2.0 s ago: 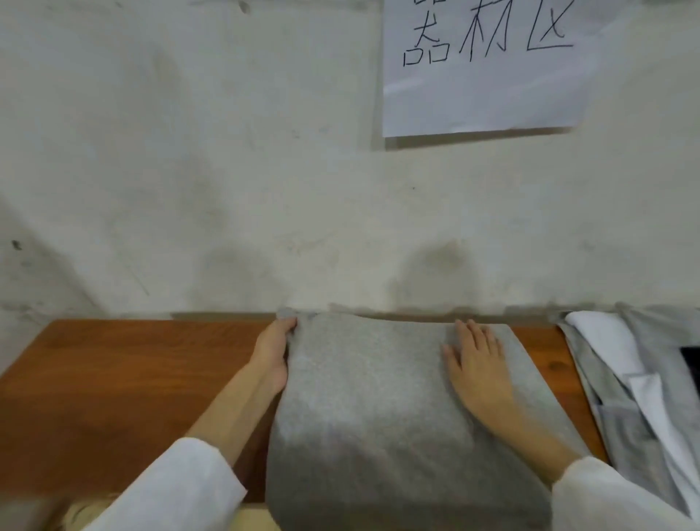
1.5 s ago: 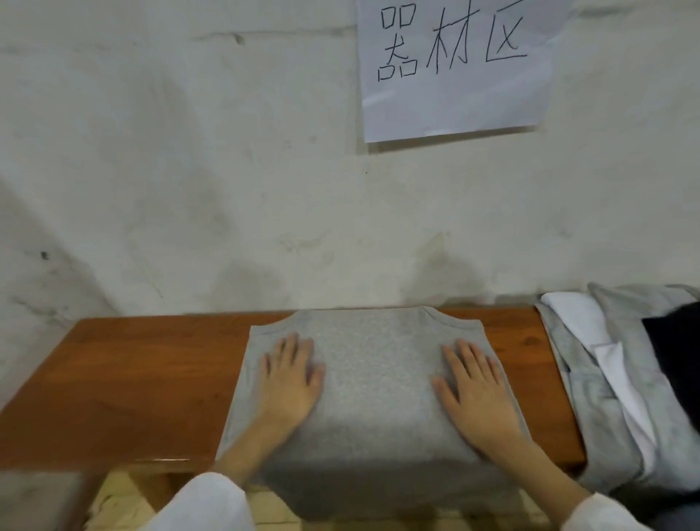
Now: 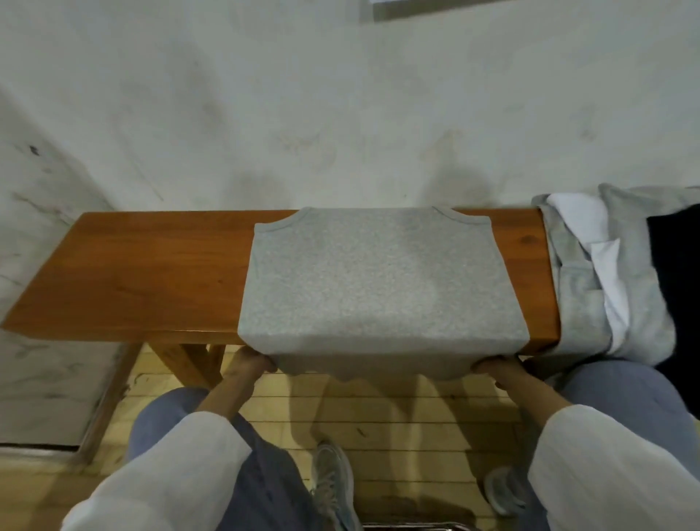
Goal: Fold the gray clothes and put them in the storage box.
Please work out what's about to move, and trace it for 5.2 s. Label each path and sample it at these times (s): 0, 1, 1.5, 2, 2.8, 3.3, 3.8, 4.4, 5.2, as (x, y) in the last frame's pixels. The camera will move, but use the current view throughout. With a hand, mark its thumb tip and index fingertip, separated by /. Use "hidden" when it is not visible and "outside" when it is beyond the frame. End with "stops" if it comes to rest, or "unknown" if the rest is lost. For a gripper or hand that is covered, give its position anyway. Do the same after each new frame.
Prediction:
gray sleeveless top: hidden (380, 304) (389, 301) (379, 288) (372, 274) (371, 274) (368, 273) (372, 283) (366, 284)

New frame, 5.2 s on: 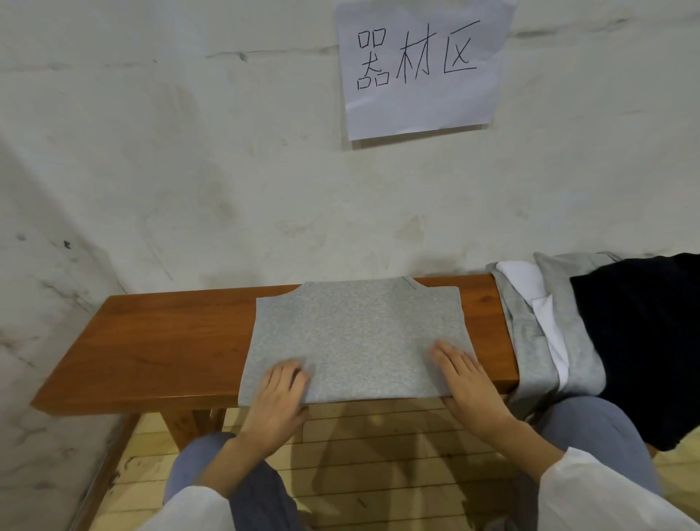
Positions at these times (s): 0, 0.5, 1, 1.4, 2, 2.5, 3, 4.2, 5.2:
gray sleeveless top: (359, 343) (360, 331) (378, 356) (378, 368) (368, 335) (367, 334) (385, 344) (378, 349) (380, 380)
left hand: (306, 422)/(309, 377) (251, 374)/(265, 375) (230, 337)/(247, 348) (234, 340)/(253, 346) (279, 281)/(268, 262) (348, 309)/(337, 285) (369, 329)/(358, 307) (360, 345)/(350, 311) (357, 356)/(327, 366)
right hand: (437, 393)/(429, 345) (459, 344)/(451, 344) (542, 334)/(518, 332) (536, 327)/(519, 325) (436, 264)/(440, 243) (377, 310)/(393, 285) (393, 326)/(415, 295) (412, 352)/(406, 314) (427, 359)/(453, 367)

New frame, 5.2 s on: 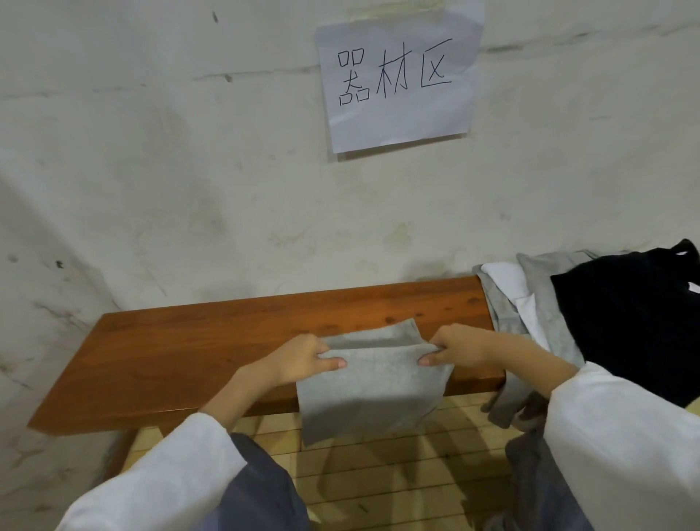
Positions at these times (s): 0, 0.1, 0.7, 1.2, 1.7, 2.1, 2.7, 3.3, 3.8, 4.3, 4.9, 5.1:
gray sleeveless top: (372, 383) (376, 377) (367, 299) (374, 341) (379, 356) (376, 350) (372, 340) (370, 337) (366, 336) (458, 344) outside outside
left hand: (348, 361)/(320, 372) (350, 355)/(320, 362) (322, 330)/(343, 316) (334, 360)/(341, 357) (318, 301)/(313, 307) (303, 300)/(304, 305) (365, 334)/(363, 327) (371, 340)/(359, 316) (335, 348)/(324, 354) (435, 327)/(449, 329) outside outside
right hand: (416, 361)/(441, 367) (427, 350)/(447, 353) (434, 310)/(412, 298) (432, 331)/(419, 329) (402, 296)/(404, 290) (396, 275)/(402, 277) (374, 312)/(379, 300) (385, 331)/(395, 308) (413, 329)/(428, 329) (536, 337)/(526, 317) outside outside

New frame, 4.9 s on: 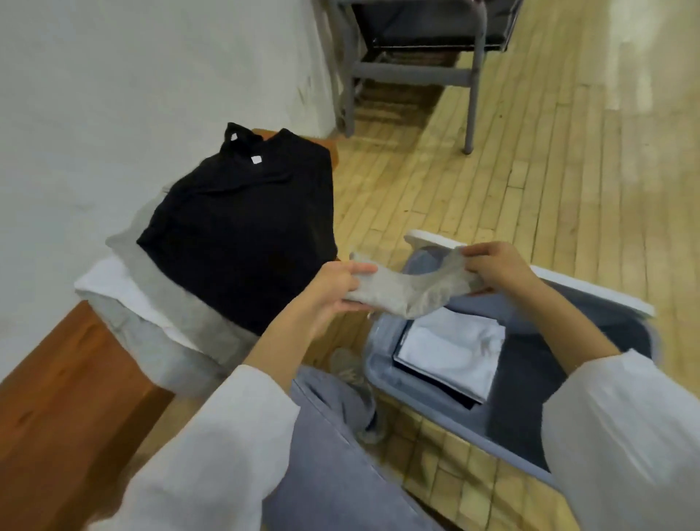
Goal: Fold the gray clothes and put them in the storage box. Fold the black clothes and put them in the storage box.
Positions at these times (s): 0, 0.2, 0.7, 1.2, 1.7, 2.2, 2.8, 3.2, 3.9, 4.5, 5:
gray sleeveless top: (413, 289) (445, 317) (464, 335) (448, 355) (444, 356) (436, 358) (436, 358) hidden hidden hidden hidden
black sleeveless top: (252, 224) (252, 224) (252, 224) (252, 224) (252, 224) (252, 224) (242, 227) (262, 236) (253, 237) (173, 388) (125, 459)
left hand: (353, 286)/(371, 274) (407, 293)/(421, 288) (438, 310)/(447, 300) (420, 337)/(417, 331) (416, 367)/(428, 345) (428, 347)/(430, 339) (293, 245)/(298, 228) (166, 237)/(145, 237) (126, 232)/(149, 239) outside outside
right hand: (471, 263)/(458, 257) (507, 302)/(494, 294) (520, 323)/(514, 311) (481, 370)/(491, 348) (446, 366)/(467, 334) (441, 342)/(459, 327) (299, 233)/(295, 231) (212, 222)/(209, 201) (205, 228)/(205, 199) (62, 415)/(85, 402) (16, 462)/outside

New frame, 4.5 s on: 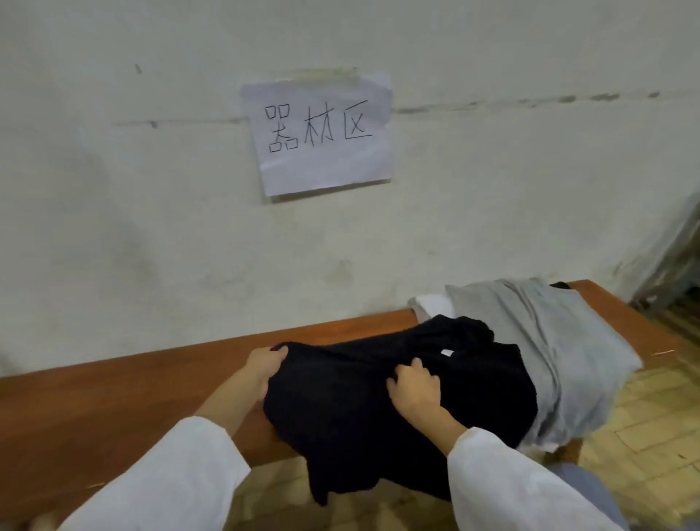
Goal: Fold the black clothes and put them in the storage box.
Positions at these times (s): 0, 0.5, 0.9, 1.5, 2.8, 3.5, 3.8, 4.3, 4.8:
black sleeveless top: (394, 405) (335, 417) (338, 407) (324, 414) (309, 412) (301, 413) (307, 412) (314, 412) (315, 406)
left hand: (287, 349)/(284, 359) (260, 394)/(265, 374) (309, 379)/(298, 357) (280, 350)/(263, 330) (242, 376)/(222, 355) (229, 382)/(212, 360) (227, 382)/(212, 359) (239, 376)/(223, 353) (237, 377)/(222, 355)
right hand: (388, 374)/(394, 376) (346, 374)/(338, 345) (319, 283)/(319, 270) (322, 347)/(339, 323) (354, 369)/(369, 339) (365, 362)/(374, 340) (370, 369)/(378, 346) (367, 351)/(377, 332) (369, 360)/(384, 329)

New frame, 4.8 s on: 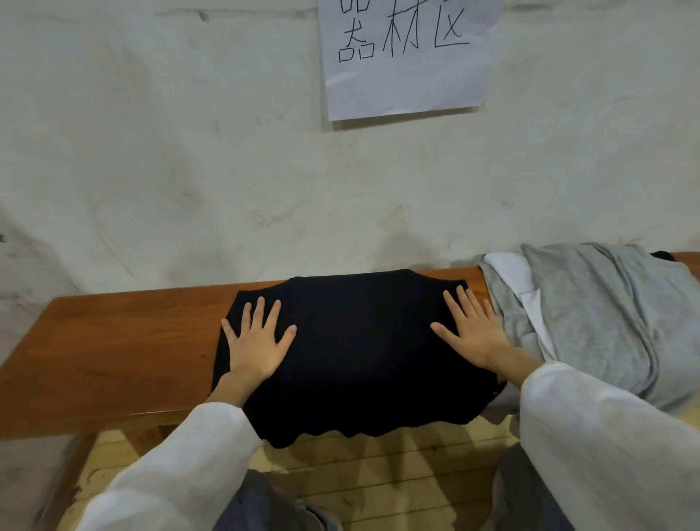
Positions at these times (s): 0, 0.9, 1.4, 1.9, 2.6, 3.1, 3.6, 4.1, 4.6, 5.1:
black sleeveless top: (359, 354) (355, 353) (355, 355) (356, 358) (369, 366) (361, 347) (357, 347) (356, 342) stops
left hand: (290, 323)/(275, 298) (302, 430)/(303, 431) unknown
right hand: (432, 321)/(450, 289) (434, 424)/(433, 431) unknown

